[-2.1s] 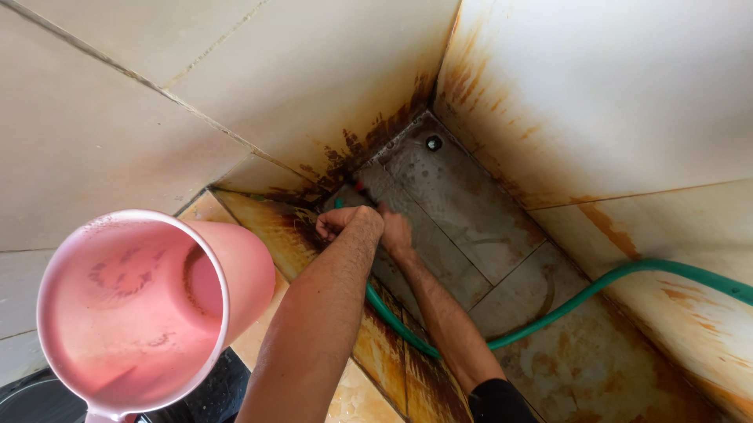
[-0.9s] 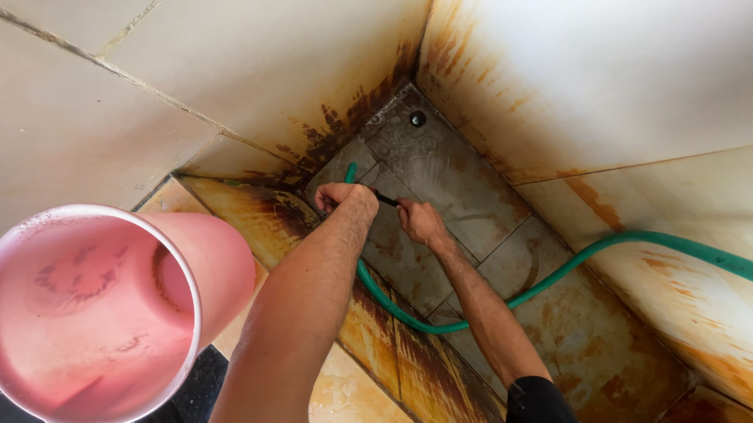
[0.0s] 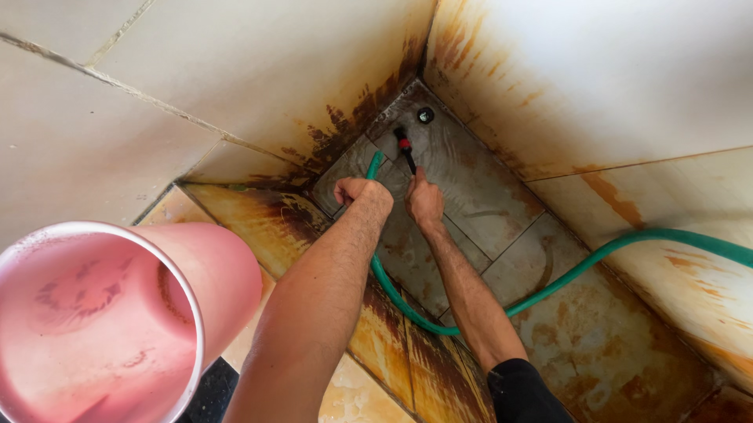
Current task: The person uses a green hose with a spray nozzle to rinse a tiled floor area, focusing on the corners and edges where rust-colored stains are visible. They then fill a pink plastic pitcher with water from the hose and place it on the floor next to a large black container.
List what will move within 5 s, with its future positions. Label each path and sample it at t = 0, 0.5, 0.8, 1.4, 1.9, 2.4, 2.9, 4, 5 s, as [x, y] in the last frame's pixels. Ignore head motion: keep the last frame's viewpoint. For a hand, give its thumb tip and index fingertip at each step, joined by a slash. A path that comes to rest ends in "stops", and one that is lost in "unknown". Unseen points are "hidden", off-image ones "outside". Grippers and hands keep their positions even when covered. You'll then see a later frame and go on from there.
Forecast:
black brush with red collar: [408, 155] [374, 168] [374, 174] [403, 193] [480, 194] [471, 197] [463, 182] [450, 170] [460, 182]
left hand: [360, 227]/[357, 217] [362, 229]/[355, 218] [359, 229]/[353, 219] [357, 231]/[354, 222] [387, 222]/[401, 209] [388, 235]/[417, 219] [391, 224]/[412, 205] [386, 218]/[388, 188] [406, 216]/[403, 201]
right hand: [410, 178]/[414, 171] [383, 181]/[386, 168] [388, 187]/[390, 178] [426, 200]/[424, 190] [477, 219]/[482, 211] [460, 216]/[470, 208] [460, 206]/[467, 200] [447, 196]/[452, 190] [460, 210]/[463, 203]

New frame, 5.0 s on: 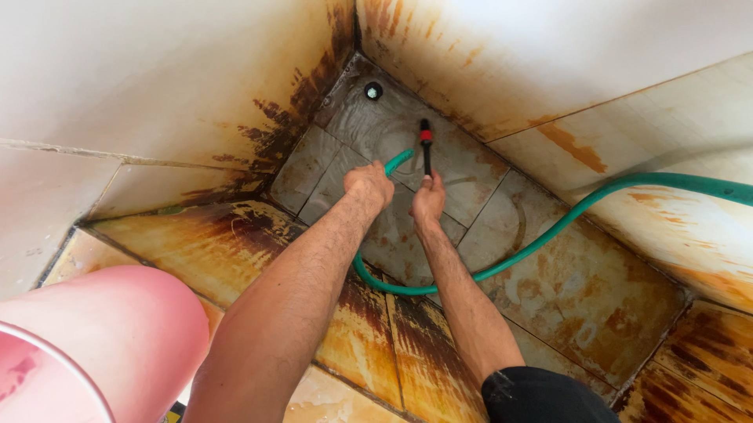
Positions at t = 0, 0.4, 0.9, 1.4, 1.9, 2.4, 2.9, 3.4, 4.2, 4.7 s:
black brush with red collar: [426, 149] [439, 165] [500, 192] [473, 169] [429, 144] [395, 144] [354, 130] [350, 129] [360, 94] [375, 93]
left hand: [376, 194]/[371, 179] [388, 197]/[385, 181] [403, 207]/[415, 204] [398, 180]/[389, 170] [374, 195]/[370, 174] [349, 215]/[338, 195] [342, 206]/[325, 193] [347, 203]/[325, 180] [340, 197]/[326, 179] [340, 195]/[330, 175]
right hand: [431, 178]/[433, 170] [431, 194]/[437, 185] [479, 208]/[488, 206] [456, 192]/[468, 186] [422, 166]/[428, 156] [406, 175]/[408, 164] [367, 156]/[370, 147] [365, 147]/[368, 145] [363, 120]/[370, 122] [374, 125]/[381, 117]

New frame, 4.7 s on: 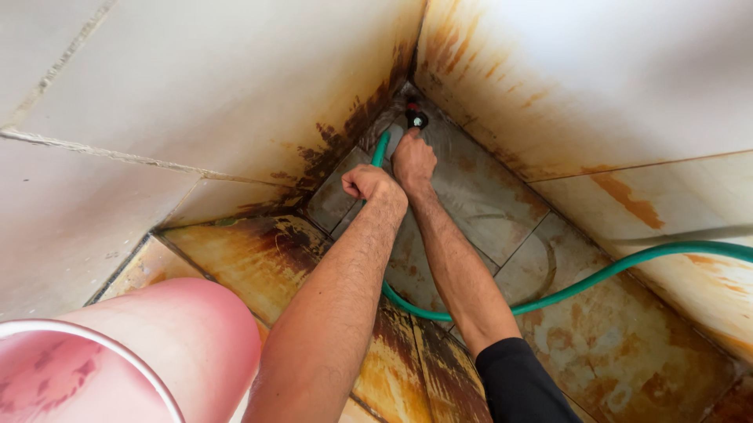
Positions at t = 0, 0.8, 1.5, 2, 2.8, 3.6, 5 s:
green hose: [551, 300] [563, 293] [569, 282] [572, 279] [562, 284] [546, 291] [550, 296]
black brush with red collar: [412, 114] [405, 120] [418, 128] [416, 125] [416, 129] [468, 168] [396, 154]
left hand: [369, 211]/[361, 190] [371, 213]/[368, 209] [368, 214]/[359, 193] [369, 207]/[362, 183] [371, 208]/[364, 183] [369, 206]/[362, 194] [372, 204]/[361, 193]
right hand: [407, 144]/[415, 138] [403, 147]/[412, 126] [429, 150]/[432, 139] [425, 147]/[427, 136] [421, 157]/[424, 153] [461, 189]/[467, 184] [407, 174]/[409, 160]

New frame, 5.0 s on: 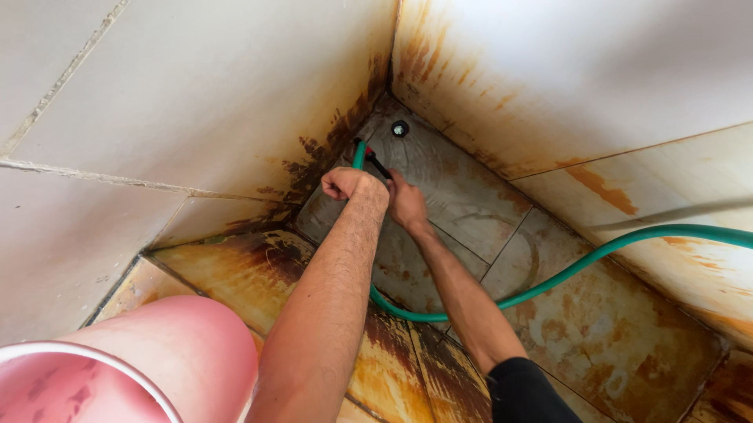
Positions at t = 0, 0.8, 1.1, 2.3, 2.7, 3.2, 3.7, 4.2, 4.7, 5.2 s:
green hose: [535, 290] [537, 284] [534, 285] [496, 315] [491, 339] [493, 338] [489, 345] [484, 345] [506, 299] [506, 289]
black brush with red collar: [376, 163] [397, 125] [401, 138] [460, 216] [464, 245] [481, 257] [456, 260] [434, 252] [398, 260] [396, 206]
left hand: [356, 214]/[344, 204] [357, 210]/[347, 194] [358, 208]/[352, 195] [384, 230]/[376, 227] [424, 290]/[419, 290] [472, 299]/[488, 269] [436, 292]/[430, 291] [411, 270]/[407, 275] [393, 269]/[388, 276] [389, 265]/[374, 269]
right hand: [389, 182]/[390, 168] [397, 161]/[401, 145] [401, 166]/[407, 155] [481, 230]/[477, 230] [491, 254]/[484, 261] [496, 265]/[489, 264] [482, 266]/[478, 260] [452, 259]/[448, 251] [409, 255]/[407, 247] [410, 230]/[409, 220]

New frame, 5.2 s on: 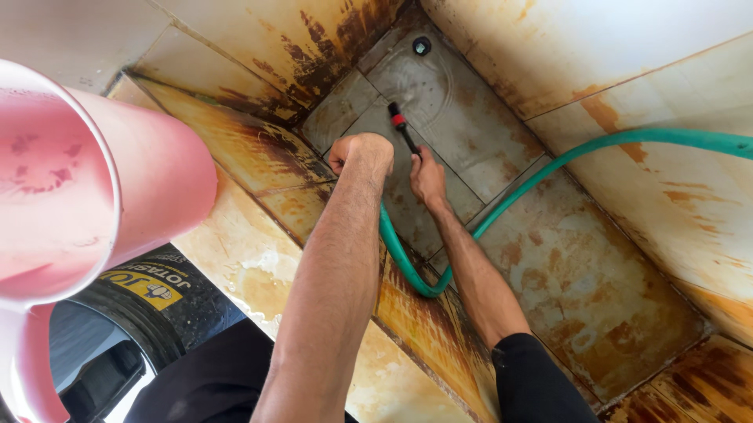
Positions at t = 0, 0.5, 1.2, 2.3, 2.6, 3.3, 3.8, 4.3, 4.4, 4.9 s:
green hose: [491, 217] [495, 210] [488, 214] [488, 209] [505, 182] [488, 202] [485, 209] [485, 204] stops
black brush with red collar: [405, 133] [399, 168] hidden [408, 138] [467, 159] [405, 152] [398, 114] [404, 108] [405, 110] [429, 149]
left hand: [383, 176]/[369, 177] [370, 175]/[363, 177] [369, 175]/[354, 176] [372, 181]/[364, 179] [381, 171]/[396, 136] [372, 190]/[380, 134] [376, 183]/[376, 127] [372, 183]/[376, 125] [373, 182]/[376, 125] [383, 181]/[377, 123]
right hand: [413, 158]/[415, 151] [414, 168]/[413, 162] [384, 162]/[386, 157] [415, 160]/[420, 156] [465, 179]/[471, 176] [421, 171]/[424, 165] [403, 138]/[407, 139] [410, 132]/[413, 125] [412, 135]/[415, 128] [443, 168]/[446, 165]

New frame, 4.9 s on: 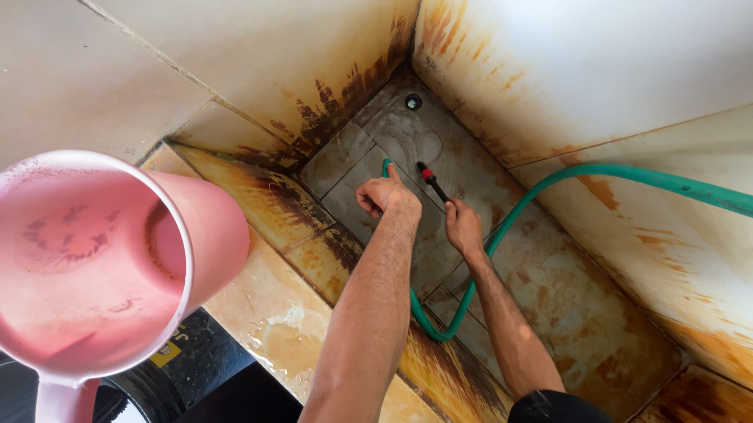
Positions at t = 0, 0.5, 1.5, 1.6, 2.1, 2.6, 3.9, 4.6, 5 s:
green hose: [499, 235] [487, 272] outside outside outside outside outside outside outside
black brush with red collar: [434, 184] [403, 258] [602, 354] [631, 367] [578, 388] outside outside outside outside
left hand: [395, 218]/[387, 162] [410, 209]/[403, 219] [640, 389]/[529, 329] outside/[528, 354] outside/[529, 394] outside outside outside outside
right hand: [450, 202]/[451, 198] [432, 287]/[426, 298] [674, 394]/[688, 409] [668, 392]/[683, 406] [619, 409]/[624, 417] outside outside outside outside

